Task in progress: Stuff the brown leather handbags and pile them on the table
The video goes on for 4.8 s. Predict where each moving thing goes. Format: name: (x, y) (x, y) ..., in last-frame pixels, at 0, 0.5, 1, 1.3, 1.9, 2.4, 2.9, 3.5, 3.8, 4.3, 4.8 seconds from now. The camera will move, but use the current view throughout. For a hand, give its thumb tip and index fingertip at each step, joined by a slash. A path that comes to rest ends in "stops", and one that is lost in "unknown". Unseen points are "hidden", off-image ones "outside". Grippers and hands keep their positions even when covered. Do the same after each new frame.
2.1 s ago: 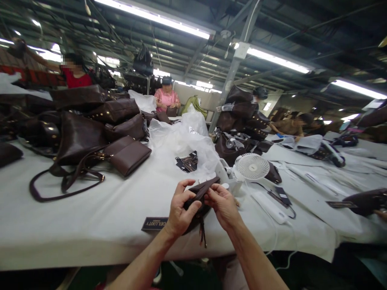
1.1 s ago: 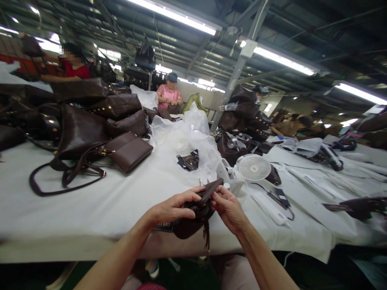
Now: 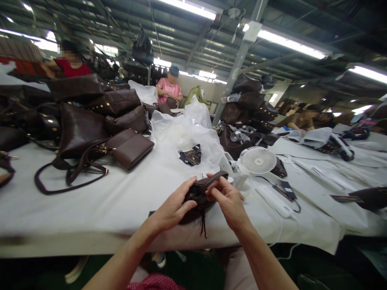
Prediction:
small brown leather handbag with tassel zipper: (200, 200) (206, 197) (203, 197) (208, 200) (206, 204) (204, 203) (202, 196) (196, 198) (189, 203) (194, 195) (190, 195)
left hand: (193, 203)/(197, 178) (203, 208)/(202, 185) (203, 203)/(204, 186) (202, 204)/(206, 195) (204, 194)/(208, 195) (204, 192)/(205, 193) (199, 204)/(203, 194) (198, 202)/(194, 179) (189, 201)/(197, 181) (199, 200)/(195, 181) (195, 195)/(195, 185)
right hand: (206, 188)/(207, 176) (205, 187)/(207, 194) (202, 189)/(204, 196) (218, 189)/(213, 184) (203, 183)/(199, 180) (205, 185)/(196, 181) (204, 182)/(204, 186) (198, 185)/(198, 183) (195, 184)/(196, 182) (195, 185)/(197, 182) (190, 184)/(190, 183)

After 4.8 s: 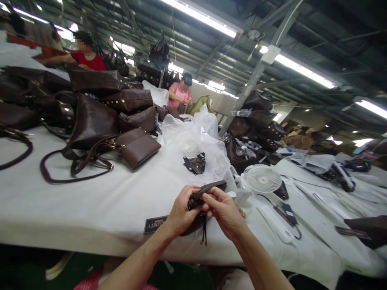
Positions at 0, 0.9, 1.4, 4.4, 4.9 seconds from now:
brown leather handbag with gold charm and long strap: (138, 147) (138, 147) (138, 147) (144, 153) (174, 167)
left hand: (204, 206)/(205, 196) (198, 207)/(197, 191) (200, 209)/(200, 184) (137, 153)/(131, 150) (163, 174)/(157, 164)

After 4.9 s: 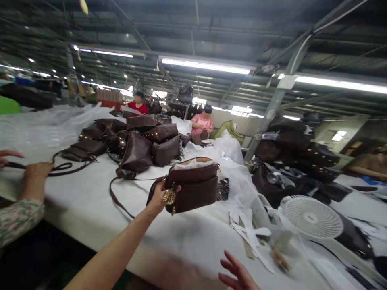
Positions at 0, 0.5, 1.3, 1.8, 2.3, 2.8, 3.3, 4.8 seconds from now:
brown leather handbag with gold charm and long strap: (192, 186) (198, 216) (203, 214) (204, 219) (204, 214) (202, 214) (202, 214) (200, 216)
black hang tag with string: hidden hidden hidden (218, 185) (245, 179) (278, 227) outside hidden
left hand: (182, 189)/(178, 181) (181, 209)/(183, 201) (179, 205)/(181, 203) (178, 207)/(181, 203) (176, 212)/(180, 208) (228, 258)/(227, 275) (199, 272)/(196, 279) (181, 198)/(183, 193)

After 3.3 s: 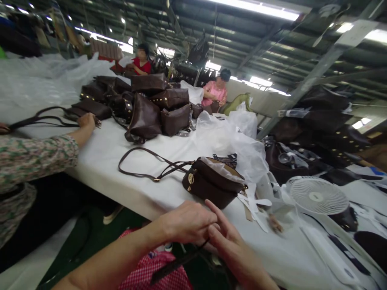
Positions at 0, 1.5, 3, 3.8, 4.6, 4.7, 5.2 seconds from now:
brown leather handbag with gold charm and long strap: (215, 183) (209, 182) (204, 177) (206, 172) (197, 167) stops
black hang tag with string: (172, 267) hidden hidden hidden (193, 151) (188, 151) (177, 155)
left hand: (212, 229)/(209, 234) (193, 167)/(196, 162) (182, 168)/(183, 169) (177, 157)/(178, 157) (182, 156)/(183, 152) (179, 155)/(183, 152) (176, 154)/(177, 156)
right hand: (212, 224)/(205, 201) (199, 155)/(202, 159) (187, 160)/(187, 164) (195, 159)/(196, 169) (191, 147)/(192, 150) (186, 146)/(188, 150) (181, 153)/(179, 155)

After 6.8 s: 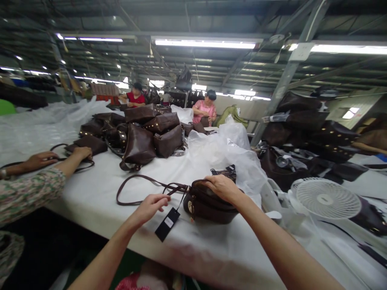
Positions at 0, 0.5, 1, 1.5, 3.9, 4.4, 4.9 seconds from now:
brown leather handbag with gold charm and long strap: (212, 203) (210, 199) (210, 206) (203, 240) (200, 210) (222, 223) (280, 250)
left hand: (170, 203)/(173, 201) (186, 185)/(185, 176) (142, 138)/(143, 134) (229, 94)/(232, 95) (182, 170)/(191, 165) (216, 193)/(214, 191) (225, 155)/(218, 164)
right hand: (202, 182)/(204, 185) (202, 182)/(205, 186) (203, 179)/(203, 182) (199, 129)/(194, 138) unknown

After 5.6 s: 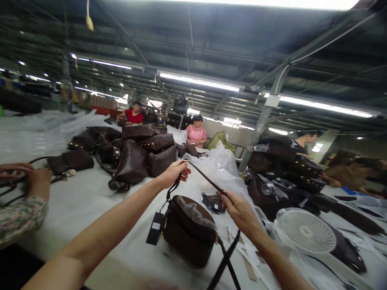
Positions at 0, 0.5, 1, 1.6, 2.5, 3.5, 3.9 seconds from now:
left hand: (190, 162)/(187, 168) (183, 163)/(187, 167) (166, 155)/(168, 159) (190, 159)/(190, 163) (178, 159)/(178, 162) (198, 174)/(195, 178) (202, 186)/(195, 185)
right hand: (218, 194)/(217, 202) (203, 196)/(192, 184) (226, 211)/(225, 219) (206, 172)/(201, 176) (223, 205)/(217, 209) (201, 173)/(199, 170) (198, 181)/(195, 178)

